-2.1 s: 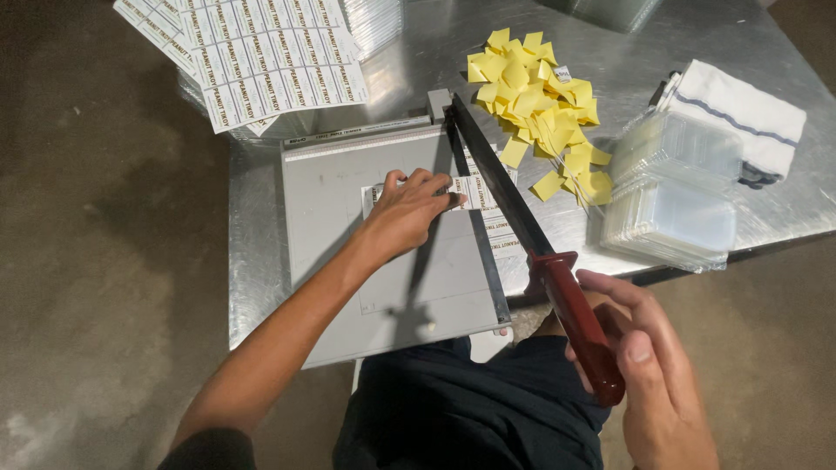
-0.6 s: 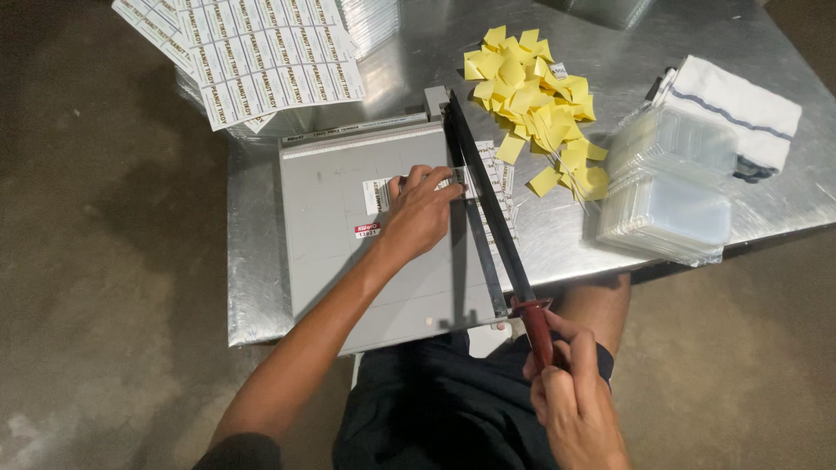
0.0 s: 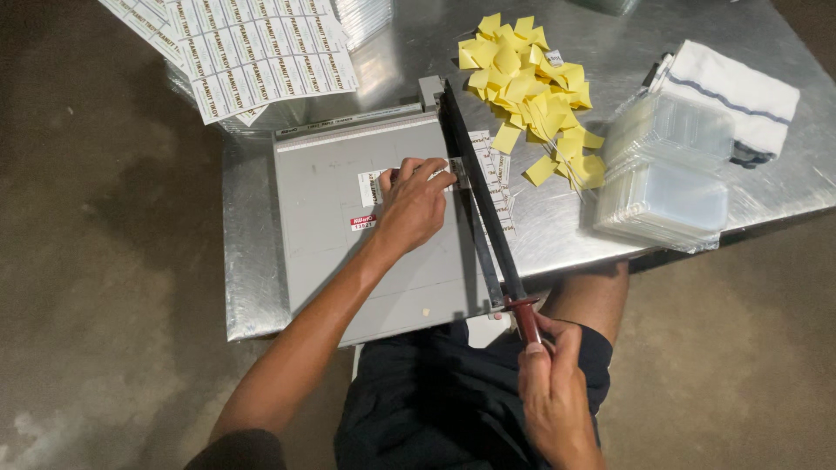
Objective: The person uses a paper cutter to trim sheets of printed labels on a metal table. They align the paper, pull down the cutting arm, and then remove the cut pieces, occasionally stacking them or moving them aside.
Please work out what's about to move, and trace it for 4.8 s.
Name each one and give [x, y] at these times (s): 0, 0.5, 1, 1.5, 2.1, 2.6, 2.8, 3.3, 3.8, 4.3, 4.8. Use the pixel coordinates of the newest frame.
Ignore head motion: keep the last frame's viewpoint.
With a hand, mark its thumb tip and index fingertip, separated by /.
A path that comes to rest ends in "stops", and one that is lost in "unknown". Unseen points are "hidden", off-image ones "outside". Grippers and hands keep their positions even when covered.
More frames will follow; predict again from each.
paper cutter blade arm with red handle: [511, 278] [514, 272] [516, 257] [517, 258] [516, 265] [514, 268] [514, 268] [514, 272] [508, 276] [519, 245] [518, 247]
printed label strip: [410, 183] [409, 184] [413, 182] [422, 178] [429, 176] [428, 176] [429, 176] [430, 173] [431, 167] [437, 168] [448, 166]
left hand: [437, 197]/[452, 183] [434, 198]/[449, 178] [433, 195]/[444, 184] [439, 188]/[446, 175] [443, 183]/[452, 171] [447, 183]/[454, 168] [448, 183]/[454, 168] [453, 180]/[457, 171] [453, 176]/[454, 165] [451, 177]/[445, 166] [439, 179]/[443, 161]
right hand: [542, 349]/[540, 328] [559, 357]/[553, 324] [566, 339]/[558, 308] [563, 337]/[555, 304] [555, 344]/[551, 310] [551, 346]/[547, 318] [550, 345]/[547, 317] [548, 347]/[545, 324] [539, 354]/[537, 329] [578, 334]/[566, 299] [570, 334]/[563, 299]

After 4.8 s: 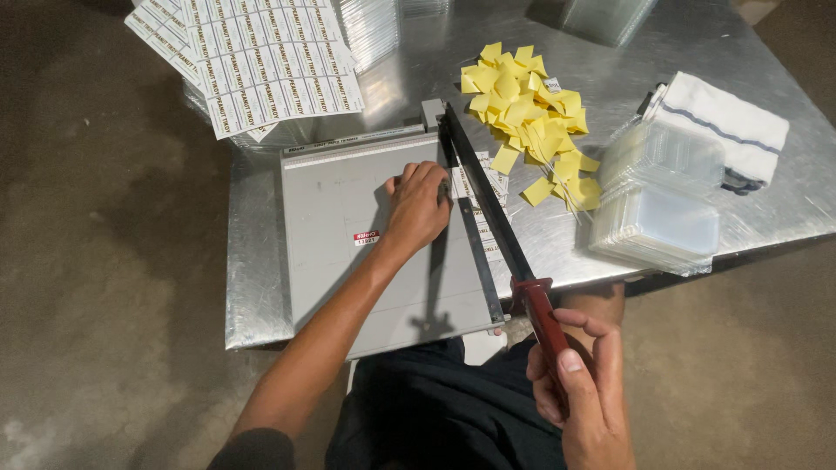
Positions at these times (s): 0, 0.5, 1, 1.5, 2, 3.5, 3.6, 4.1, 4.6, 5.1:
paper cutter blade arm with red handle: [517, 264] [517, 266] [516, 273] [513, 290] [513, 293] [521, 266] [522, 266] [522, 267] [521, 268] [519, 275]
left hand: [443, 196]/[447, 179] [453, 193]/[452, 177] [455, 193]/[454, 176] [455, 193]/[456, 185] [458, 192]/[456, 183] [433, 185]/[431, 167] [424, 180]/[422, 166] [430, 187]/[423, 171] [437, 187]/[443, 179] [446, 191]/[447, 179]
right hand: [567, 350]/[561, 316] [565, 359]/[563, 322] [559, 366]/[559, 333] [544, 374]/[545, 353] [554, 373]/[551, 347] [576, 365]/[574, 328] [578, 366]/[574, 329] [581, 368]/[576, 329] [578, 367]/[576, 329] [567, 373]/[571, 340]

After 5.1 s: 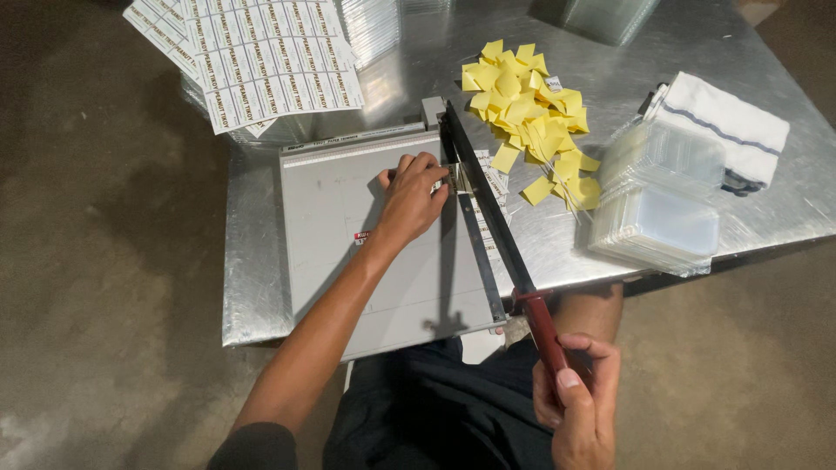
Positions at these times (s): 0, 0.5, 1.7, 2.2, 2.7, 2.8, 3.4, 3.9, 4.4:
paper cutter blade arm with red handle: [519, 274] [518, 275] [528, 287] [528, 287] [528, 287] [528, 287] [529, 279] [523, 286] [521, 297]
left hand: [446, 189]/[447, 177] [447, 190]/[448, 177] [436, 194]/[430, 177] [436, 194]/[429, 178] [454, 197]/[453, 183] stops
right hand: [567, 373]/[570, 339] [566, 371]/[568, 341] [491, 175]/[489, 164] [485, 182]/[485, 178] [487, 177]/[484, 176] [487, 175]/[484, 175] [575, 364]/[586, 303] [555, 359]/[557, 313] [546, 360]/[543, 333]

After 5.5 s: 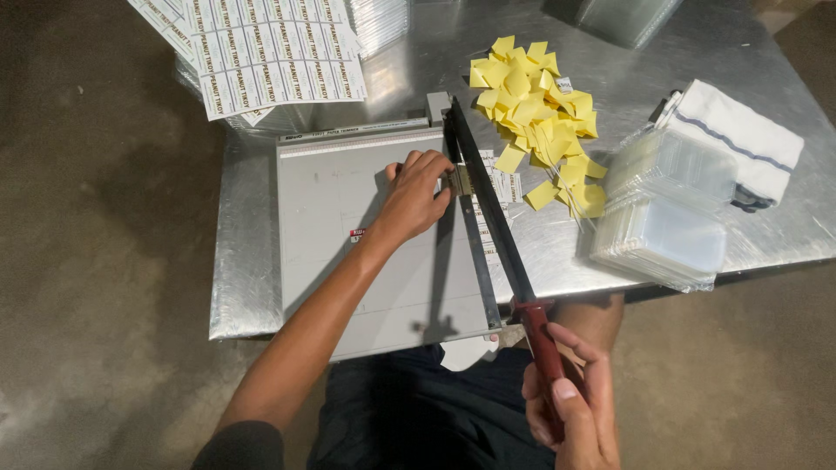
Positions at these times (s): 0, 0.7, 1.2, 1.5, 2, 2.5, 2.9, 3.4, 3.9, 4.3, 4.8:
paper cutter blade arm with red handle: [520, 283] [518, 291] [515, 293] [515, 293] [513, 295] [509, 303] [535, 238] stops
printed label strip: hidden hidden hidden hidden hidden hidden [491, 228] [491, 228] [497, 223] [506, 222] [524, 223]
left hand: [448, 192]/[451, 176] [454, 187]/[455, 171] [456, 187]/[454, 174] [457, 187]/[455, 174] [458, 188]/[455, 178] [463, 190]/[456, 180] [457, 190]/[455, 179] [464, 191]/[468, 175] [470, 197]/[473, 170] [472, 197]/[468, 175] [476, 201]/[473, 190]
right hand: [563, 381]/[560, 328] [555, 385]/[554, 342] [549, 385]/[547, 346] [548, 385]/[549, 346] [549, 388]/[547, 352] [537, 388]/[536, 354] [683, 362]/[609, 290] [515, 215]/[519, 196] [511, 235]/[522, 223] [518, 226]/[529, 225] [539, 221]/[548, 216]

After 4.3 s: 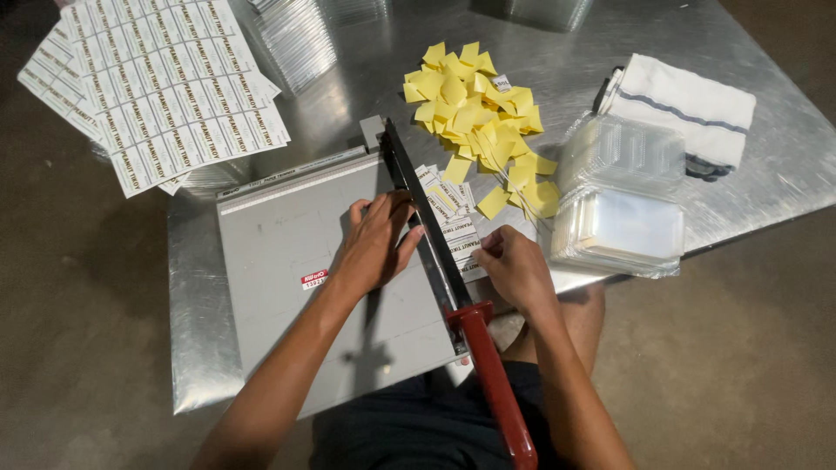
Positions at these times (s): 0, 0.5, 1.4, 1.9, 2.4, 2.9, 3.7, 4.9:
printed label strip: [464, 248] [483, 246] [472, 261] [462, 258] [442, 270] [437, 272] [463, 243] [460, 250]
left hand: [421, 232]/[414, 209] [425, 235]/[420, 224] [467, 259]/[460, 261] [464, 246]/[461, 247] [459, 253]/[457, 252] [446, 254]/[446, 259] [454, 242]/[451, 234] [461, 240]/[457, 243]
right hand: [475, 251]/[488, 247] [497, 242]/[506, 234] [489, 245]/[496, 225] [484, 236]/[482, 225] [473, 235]/[473, 226] [470, 240]/[469, 234] [478, 236]/[477, 224] [473, 238]/[470, 238]

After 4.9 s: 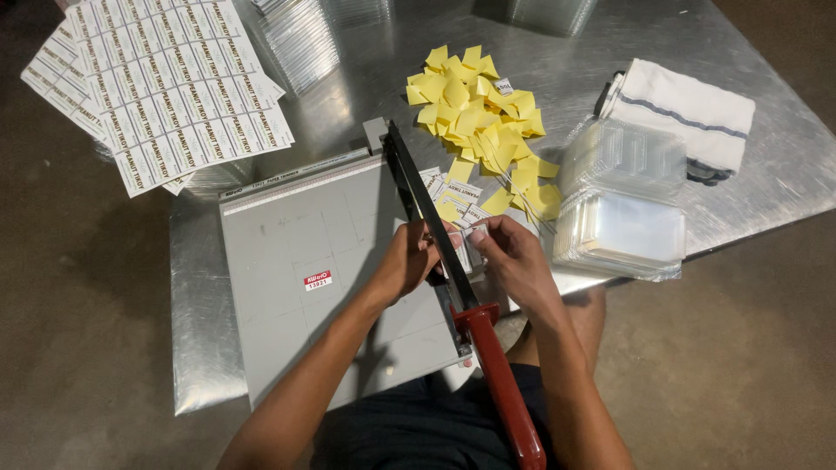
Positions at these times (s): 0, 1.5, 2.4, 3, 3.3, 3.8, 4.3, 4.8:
printed label strip: [460, 248] [453, 236] [464, 229] [462, 243] [462, 243] [455, 239] [460, 250] [461, 246]
small cut label piece: hidden [463, 191] [476, 179] [489, 165] [477, 178] hidden hidden hidden
left hand: [462, 238]/[458, 241] [439, 234]/[443, 218] [440, 226]/[431, 228] [444, 228]/[437, 229] [440, 229]/[436, 228] [419, 235]/[415, 229] [417, 239]/[413, 233] [417, 240]/[413, 237]
right hand: [473, 236]/[470, 236] [474, 215]/[484, 199] [489, 191]/[490, 183] [485, 179]/[482, 182] [478, 189]/[473, 192] [451, 266]/[447, 224] [434, 239]/[440, 186] [447, 216]/[453, 183]

